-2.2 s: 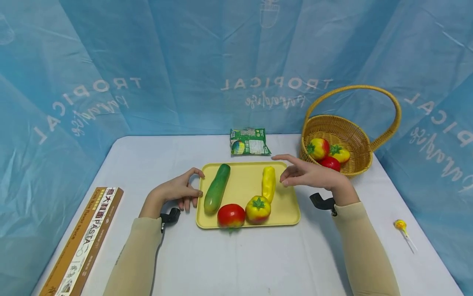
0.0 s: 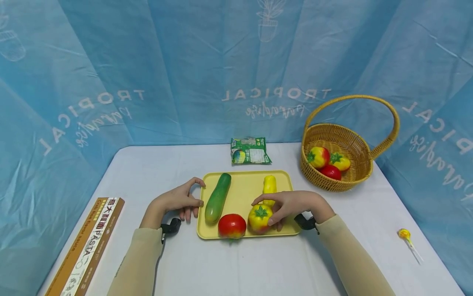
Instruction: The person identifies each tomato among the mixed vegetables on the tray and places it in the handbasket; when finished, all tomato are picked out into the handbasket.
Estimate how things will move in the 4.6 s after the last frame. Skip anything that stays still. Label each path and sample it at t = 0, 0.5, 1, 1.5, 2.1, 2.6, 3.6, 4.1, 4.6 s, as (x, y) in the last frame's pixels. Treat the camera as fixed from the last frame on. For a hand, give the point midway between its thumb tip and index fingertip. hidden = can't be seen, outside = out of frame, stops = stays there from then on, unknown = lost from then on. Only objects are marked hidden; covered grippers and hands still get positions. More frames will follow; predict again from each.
yellow-red tomato with green stem: (260, 219) (265, 205) (284, 161) (303, 151) (329, 147) (342, 147) stops
right hand: (255, 214) (261, 200) (281, 160) (299, 148) (326, 144) (339, 144) (343, 145) (316, 143) (287, 155)

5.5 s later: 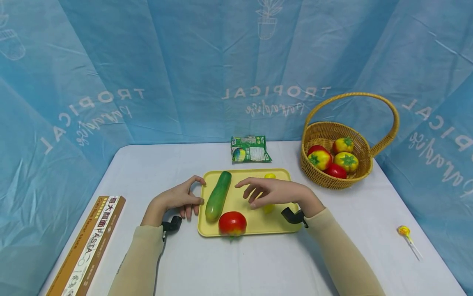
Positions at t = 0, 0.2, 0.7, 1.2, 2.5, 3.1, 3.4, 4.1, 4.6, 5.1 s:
red tomato with yellow top: (232, 224) (232, 224) (232, 224) (232, 224) (238, 205) (262, 175) (270, 170) (288, 161) (309, 152) (323, 149)
right hand: (238, 197) (232, 203) (226, 217) (225, 221) (233, 204) (257, 176) (264, 167) (285, 158) (303, 150) (317, 145)

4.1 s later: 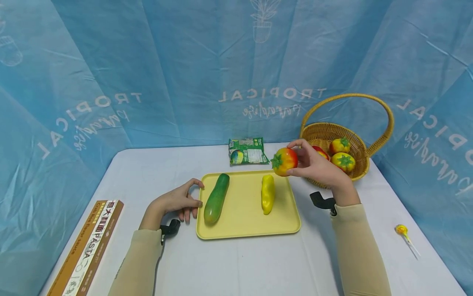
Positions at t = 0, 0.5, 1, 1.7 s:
red tomato with yellow top: (285, 162) (306, 153) (320, 149) hidden
right hand: (282, 159) (299, 151) (314, 146) unknown

